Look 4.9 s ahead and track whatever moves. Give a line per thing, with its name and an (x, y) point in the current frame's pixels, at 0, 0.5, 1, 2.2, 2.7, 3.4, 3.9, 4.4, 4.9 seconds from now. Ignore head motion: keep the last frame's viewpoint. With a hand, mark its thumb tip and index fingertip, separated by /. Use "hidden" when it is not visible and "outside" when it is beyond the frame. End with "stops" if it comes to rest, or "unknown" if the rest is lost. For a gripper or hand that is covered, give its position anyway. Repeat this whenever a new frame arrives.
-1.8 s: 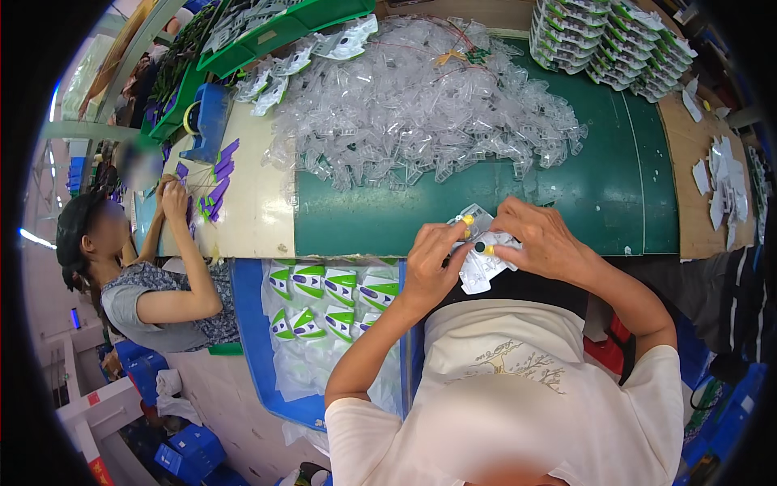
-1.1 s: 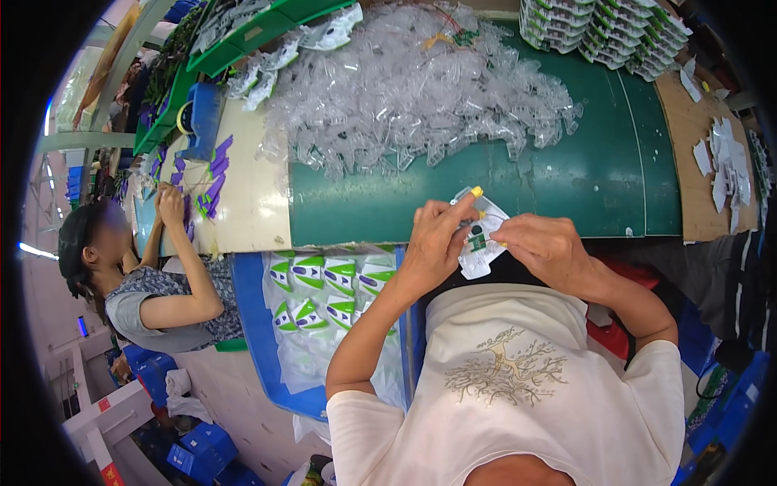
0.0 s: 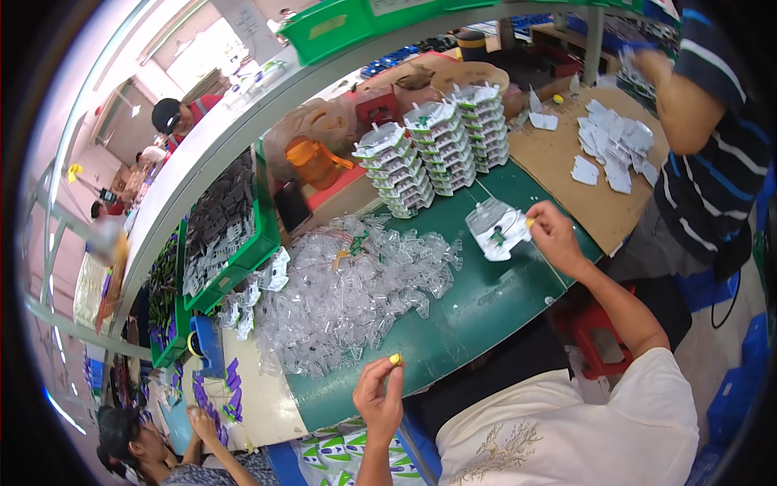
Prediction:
white and green plastic toy housing: (498, 228) (440, 108) (430, 103) stops
small green circuit board with wires: hidden hidden hidden (346, 227) (353, 250) (368, 351) (371, 350) (386, 352) (415, 315)
left hand: (395, 373)/(392, 362) outside outside (444, 418)/(440, 400) (452, 406)/(452, 390) (357, 362)/(350, 348) (370, 357)/(359, 352) (386, 358)/(381, 346) (288, 289)/(283, 270)
right hand: (530, 225)/(528, 217) (470, 102)/(469, 95) (448, 91)/(451, 86) (323, 203)/(327, 208) (358, 240)/(362, 243) (407, 326)/(401, 323) (385, 350)/(379, 348) (394, 353)/(384, 352) (405, 311)/(404, 309)

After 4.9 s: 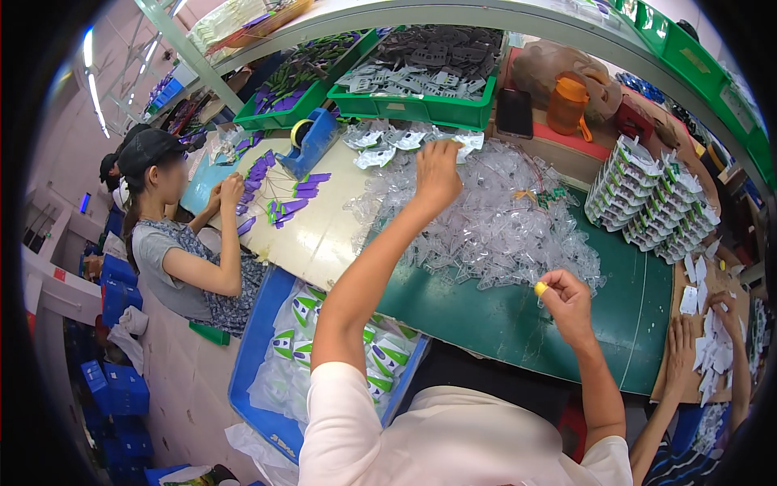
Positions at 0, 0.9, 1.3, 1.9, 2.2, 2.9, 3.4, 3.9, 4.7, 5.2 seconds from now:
white and green plastic toy housing: (459, 143) (483, 332) (481, 338) (493, 341) (494, 344) (498, 345) (500, 342) (499, 345) (559, 292) (645, 140)
clear plastic insert: hidden hidden (468, 272) (452, 296) (453, 291) (499, 322) (500, 321) (500, 323) hidden hidden
left hand: (449, 169)/(461, 151) (461, 356)/(469, 353) (463, 285)/(463, 271) (441, 301)/(437, 295) (454, 304)/(447, 296) (482, 343)/(492, 332) (486, 339)/(501, 316) (478, 344)/(513, 320) (468, 307)/(470, 290) (469, 305)/(470, 296)
right hand: (537, 289)/(537, 286) (495, 337)/(495, 329) (501, 347)/(495, 336) (515, 349)/(505, 336) (514, 349)/(504, 337) (509, 342)/(510, 334) (510, 360)/(516, 342) (518, 366)/(512, 355) (590, 297)/(595, 289) (661, 151)/(667, 148)

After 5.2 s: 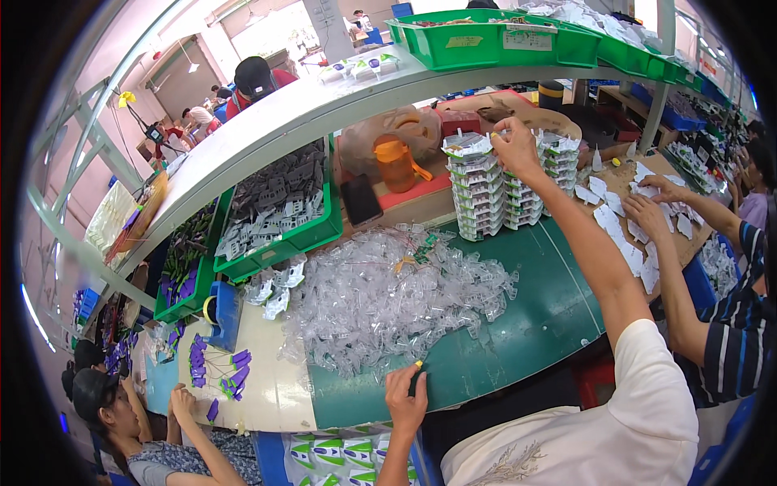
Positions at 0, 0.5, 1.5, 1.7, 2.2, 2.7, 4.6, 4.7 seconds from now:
small green circuit board with wires: hidden hidden (407, 285) (415, 337) (430, 360) (427, 363) (468, 371) (469, 371)
left hand: (421, 376)/(416, 369) (424, 375)/(419, 368) (423, 374)/(418, 367) (406, 370)/(398, 356) (419, 373)/(415, 364) (426, 369)/(419, 360) (293, 308)/(264, 298) (297, 301)/(270, 291)
right hand: (490, 139)/(495, 132) (473, 150)/(475, 142) (417, 280)/(415, 280) (447, 322)/(441, 319) (468, 345)/(457, 337) (441, 365)/(435, 358) (470, 367)/(470, 365) (470, 367)/(470, 364)

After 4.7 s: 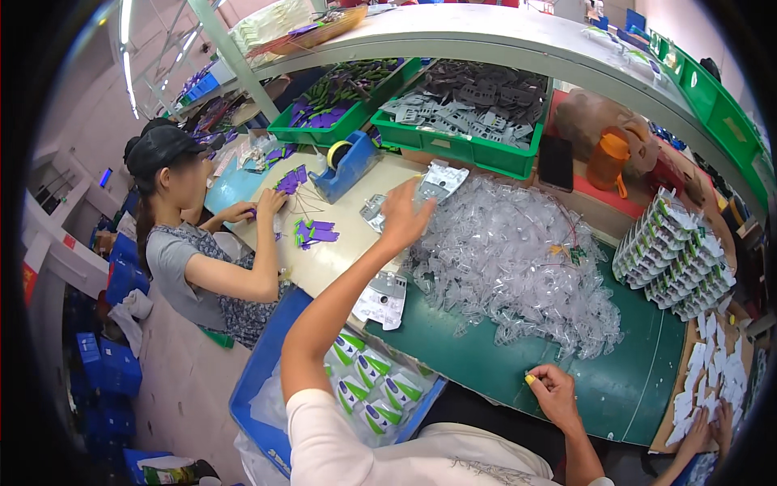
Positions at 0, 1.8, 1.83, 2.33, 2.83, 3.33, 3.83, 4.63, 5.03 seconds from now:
white and green plastic toy housing: (441, 182) (500, 396) (500, 396) (502, 398) (504, 397) (505, 397) (509, 397) (582, 374) (734, 262)
clear plastic insert: hidden (482, 351) (482, 352) (507, 376) (509, 375) (508, 375) (511, 374) hidden hidden
left hand: (435, 206)/(414, 178) (469, 360)/(485, 348) (466, 365)/(484, 354) (482, 389)/(495, 381) (493, 395)/(501, 386) (494, 393)/(517, 375) (491, 393)/(520, 376) (491, 362)/(502, 343) (500, 361)/(507, 341)
right hand: (530, 380)/(532, 378) (515, 406)/(508, 391) (516, 406)/(510, 390) (518, 402)/(513, 392) (519, 393)/(521, 389) (518, 407)/(521, 392) (518, 419)/(512, 409) (602, 387)/(606, 378) (740, 277)/(740, 272)

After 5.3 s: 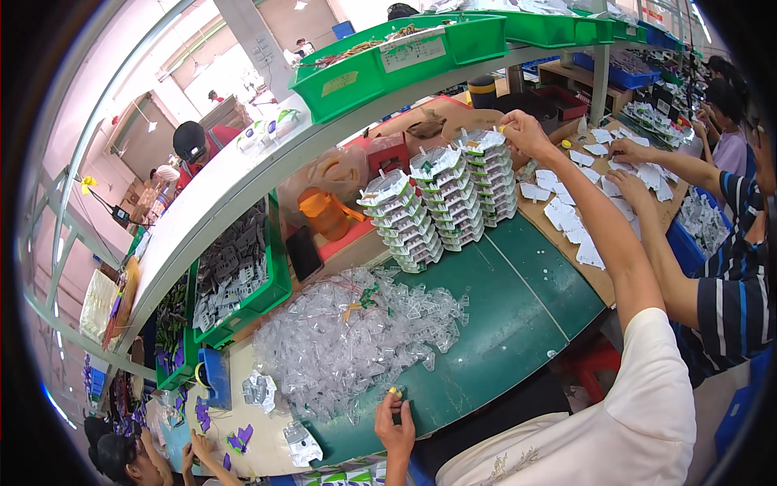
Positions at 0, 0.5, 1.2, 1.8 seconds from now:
small green circuit board with wires: hidden hidden (355, 315) (387, 380)
left hand: (404, 405)/(392, 393) (407, 400)/(396, 389) (412, 400)/(403, 391) (386, 400)/(378, 383)
right hand: (500, 129)/(501, 125) (487, 145)/(482, 143) (362, 313)/(359, 310) (411, 372)/(410, 369)

